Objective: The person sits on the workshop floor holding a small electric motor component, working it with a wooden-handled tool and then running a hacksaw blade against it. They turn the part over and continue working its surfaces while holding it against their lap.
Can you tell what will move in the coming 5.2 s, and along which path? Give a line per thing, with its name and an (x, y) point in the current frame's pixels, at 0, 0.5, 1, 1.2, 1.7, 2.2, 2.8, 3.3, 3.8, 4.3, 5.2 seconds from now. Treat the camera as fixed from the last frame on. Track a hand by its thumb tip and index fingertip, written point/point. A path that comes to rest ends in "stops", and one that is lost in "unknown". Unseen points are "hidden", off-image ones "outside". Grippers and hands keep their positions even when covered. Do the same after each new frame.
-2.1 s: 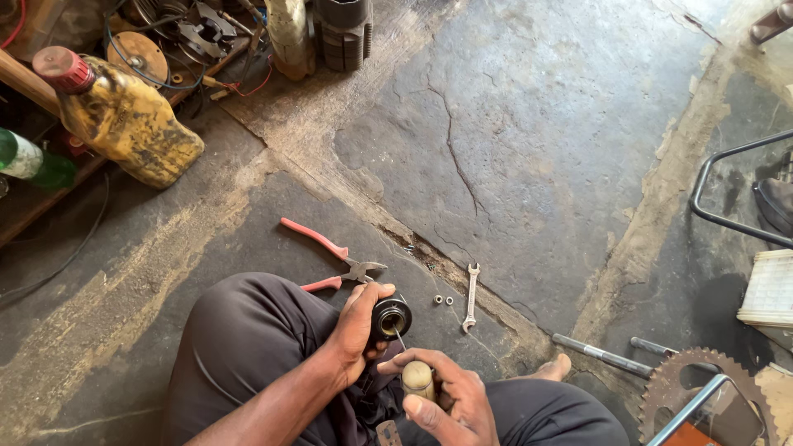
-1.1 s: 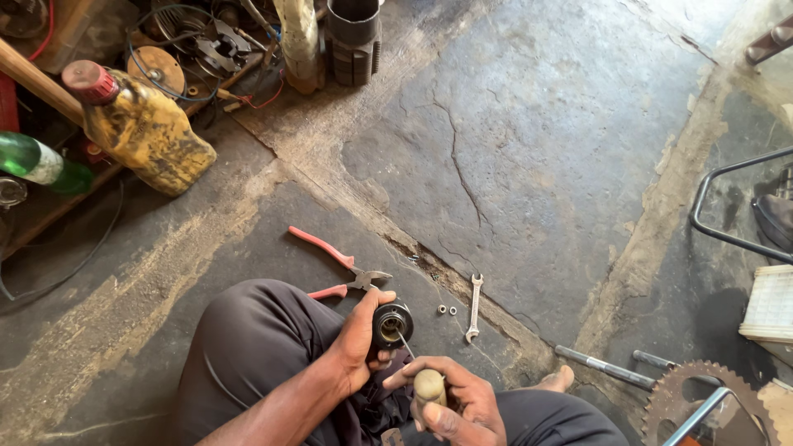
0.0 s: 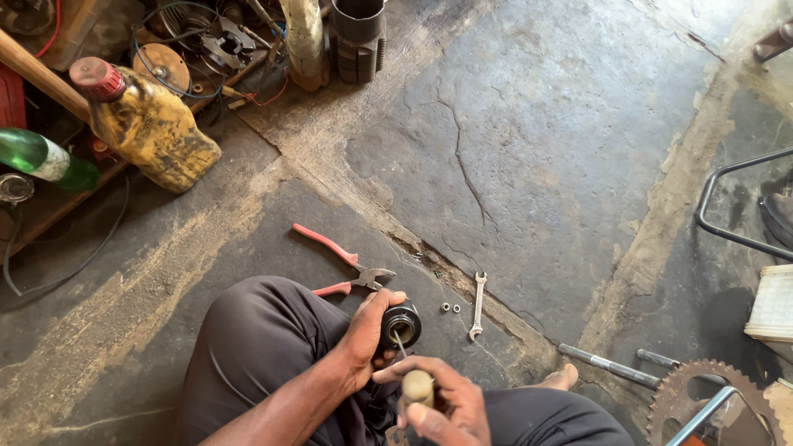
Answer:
wooden-handled thin file: (416, 384) (402, 392) (400, 392) (399, 394) (407, 389) (407, 391) (413, 389) (421, 385) stops
right hand: (422, 410)/(398, 367) (403, 420)/(384, 382) (403, 421)/(385, 379) (397, 416)/(379, 383) (411, 415)/(389, 374) (409, 417)/(384, 377) (416, 414)/(391, 377) (425, 408)/(405, 372) stops

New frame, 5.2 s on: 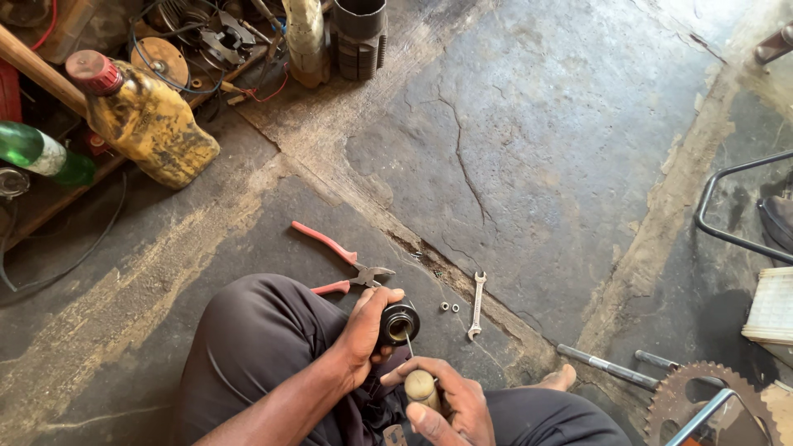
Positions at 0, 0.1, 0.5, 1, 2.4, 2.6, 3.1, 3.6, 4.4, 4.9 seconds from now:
left hand: (395, 290)/(395, 301) (396, 290)/(395, 300) (396, 289)/(394, 300) (397, 291)/(395, 300) (395, 292)/(395, 299) (395, 291)/(395, 299) (397, 293)/(396, 301) (398, 292)/(397, 299) (400, 290)/(403, 331) (397, 290)/(405, 328)
right hand: (421, 407)/(403, 370) (415, 413)/(401, 372) (404, 411)/(395, 372) (403, 410)/(395, 371) (427, 405)/(404, 369) (429, 404)/(405, 369) (432, 405)/(407, 370) (427, 405)/(410, 368) (422, 413)/(395, 370) (427, 410)/(406, 369)

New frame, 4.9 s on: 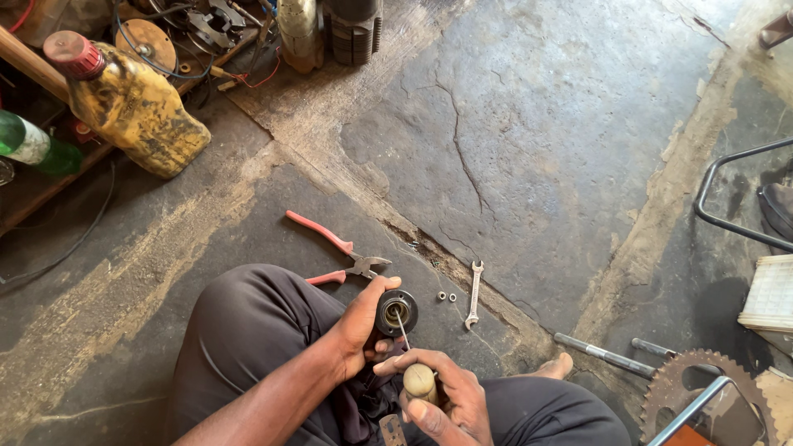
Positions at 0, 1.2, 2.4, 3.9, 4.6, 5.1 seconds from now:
black cylindrical motor solenoid: (396, 312) (378, 291) (383, 312) (434, 343) (437, 356) (439, 350)
wooden-handled thin file: (418, 378) outside (433, 381) (472, 381) (465, 379) (448, 368)
dark maroon cloth rag: (379, 390) (379, 390) (379, 390) (426, 383) (423, 396) (412, 393)
left hand: (394, 280)/(402, 317) (365, 257)/(368, 254) (378, 277)/(395, 291) (430, 309)/(423, 317) (440, 322)/(425, 327) (437, 319)/(417, 314)
right hand: (424, 398)/(403, 358) outside (420, 385)/(417, 336) (493, 416)/(472, 373) (488, 415)/(468, 375) (448, 400)/(454, 376)

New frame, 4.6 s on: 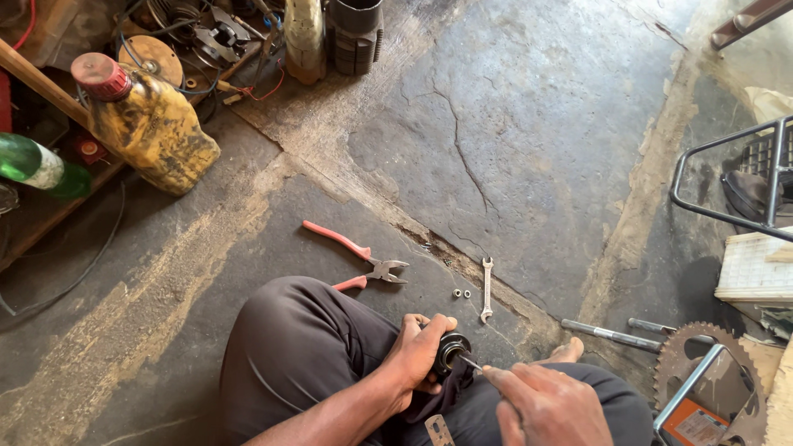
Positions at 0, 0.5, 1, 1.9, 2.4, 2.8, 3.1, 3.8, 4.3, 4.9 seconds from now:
black cylindrical motor solenoid: (451, 352) (453, 346) (449, 347) (443, 345) (445, 343) (448, 343) (454, 343) (452, 338) (447, 328) (449, 336)
wooden-handled thin file: (483, 370) (465, 362) (491, 369) (527, 366) (525, 360) (494, 360) (476, 364) hidden hidden (494, 416)
left hand: (453, 319)/(435, 326) (449, 316)/(427, 314) (442, 315)/(436, 325) (440, 312)/(428, 324) (445, 316)/(425, 323) (445, 313)/(431, 327) (452, 316)/(432, 321) (452, 319)/(426, 314) (451, 314)/(424, 306) (459, 336)/(431, 302)
right hand: (508, 402)/(486, 367) (468, 392)/(471, 369) (518, 406)/(500, 373) (535, 363)/(515, 338) (518, 359)/(503, 353) (522, 387)/(500, 353) (491, 394)/(486, 360) (491, 393)/(478, 359) (485, 395)/(473, 354) (494, 397)/(479, 389)

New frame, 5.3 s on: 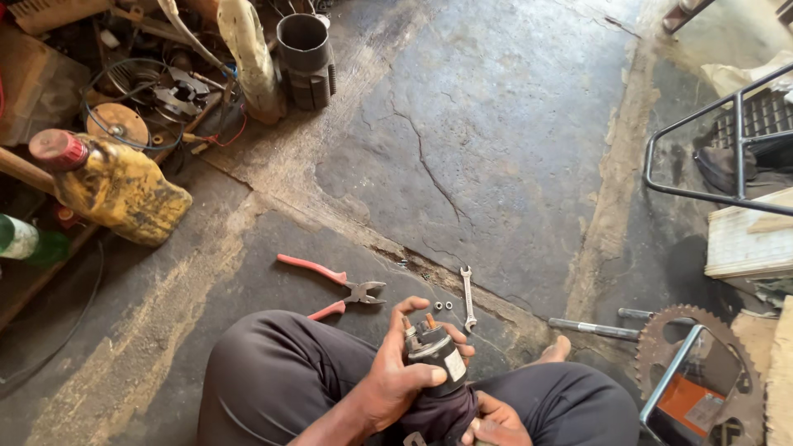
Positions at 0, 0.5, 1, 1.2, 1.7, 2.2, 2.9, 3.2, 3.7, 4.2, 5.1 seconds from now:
black cylindrical motor solenoid: (435, 359) (433, 346) (425, 342) (414, 343) (383, 309) (415, 335) (415, 337) (415, 334) (419, 331) (413, 346) (429, 365)
wooden-handled thin file: (484, 437) (454, 437) (444, 436) (442, 441) (490, 436) outside outside (514, 438) (534, 421) (513, 411) (487, 388)
dark maroon cloth rag: (444, 414) (434, 400) (434, 392) (424, 399) (438, 406) (450, 411) (448, 411) (440, 394) (424, 410) stops
left hand: (436, 374)/(429, 310) (440, 365)/(431, 313) (434, 354)/(412, 316) (428, 360)/(403, 319) (372, 295)/(381, 287) (400, 303)/(414, 316) (391, 296)/(424, 324) (392, 295)/(420, 320) (394, 295)/(421, 327) (404, 309)/(423, 331) (426, 325)/(431, 341)
right hand: (480, 418)/(464, 411) (465, 417)/(463, 394) (465, 404)/(469, 374) (466, 405)/(456, 369) (492, 429)/(472, 388) (503, 429)/(487, 389) (501, 425)/(502, 387) (504, 426)/(497, 396) (527, 419)/(526, 404) (495, 390)/(496, 378) (487, 387)/(481, 373)

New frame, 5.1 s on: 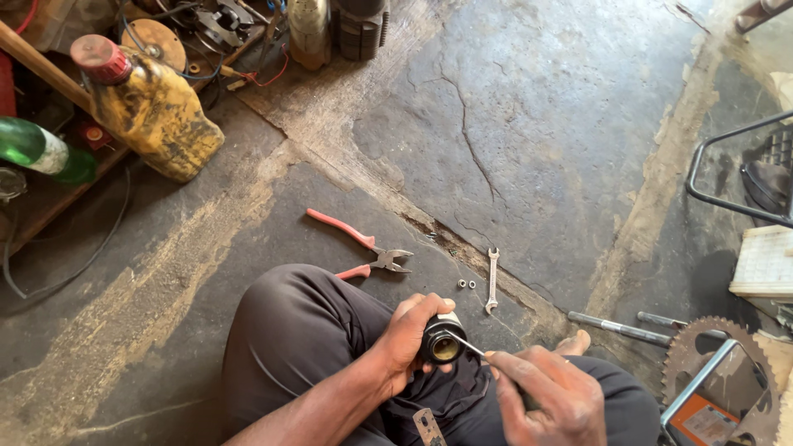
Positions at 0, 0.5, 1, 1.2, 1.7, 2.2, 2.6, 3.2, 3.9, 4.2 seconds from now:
black cylindrical motor solenoid: (442, 339) (441, 343) (441, 349) (442, 350) (440, 344) (445, 346) (425, 310) (434, 317) stops
wooden-handled thin file: (504, 370) (498, 366) (500, 373) (504, 377) (516, 388) (525, 378) (531, 357) (530, 337) (498, 344) (490, 334)
left hand: (446, 300)/(447, 316) (447, 304)/(444, 320) (449, 311)/(445, 321) (450, 312)/(450, 324) (447, 306)/(456, 329) (452, 305)/(460, 326) (423, 275)/(427, 284) (432, 278)/(431, 287) stops
right hand: (503, 369)/(500, 355) (504, 370)/(500, 358) (507, 374)/(505, 363) (514, 381)/(509, 367) (512, 384)/(508, 371) (530, 381)/(526, 366) (530, 359)/(524, 349) (529, 337)/(520, 328) (494, 345)/(491, 342) (486, 338)/(482, 335)

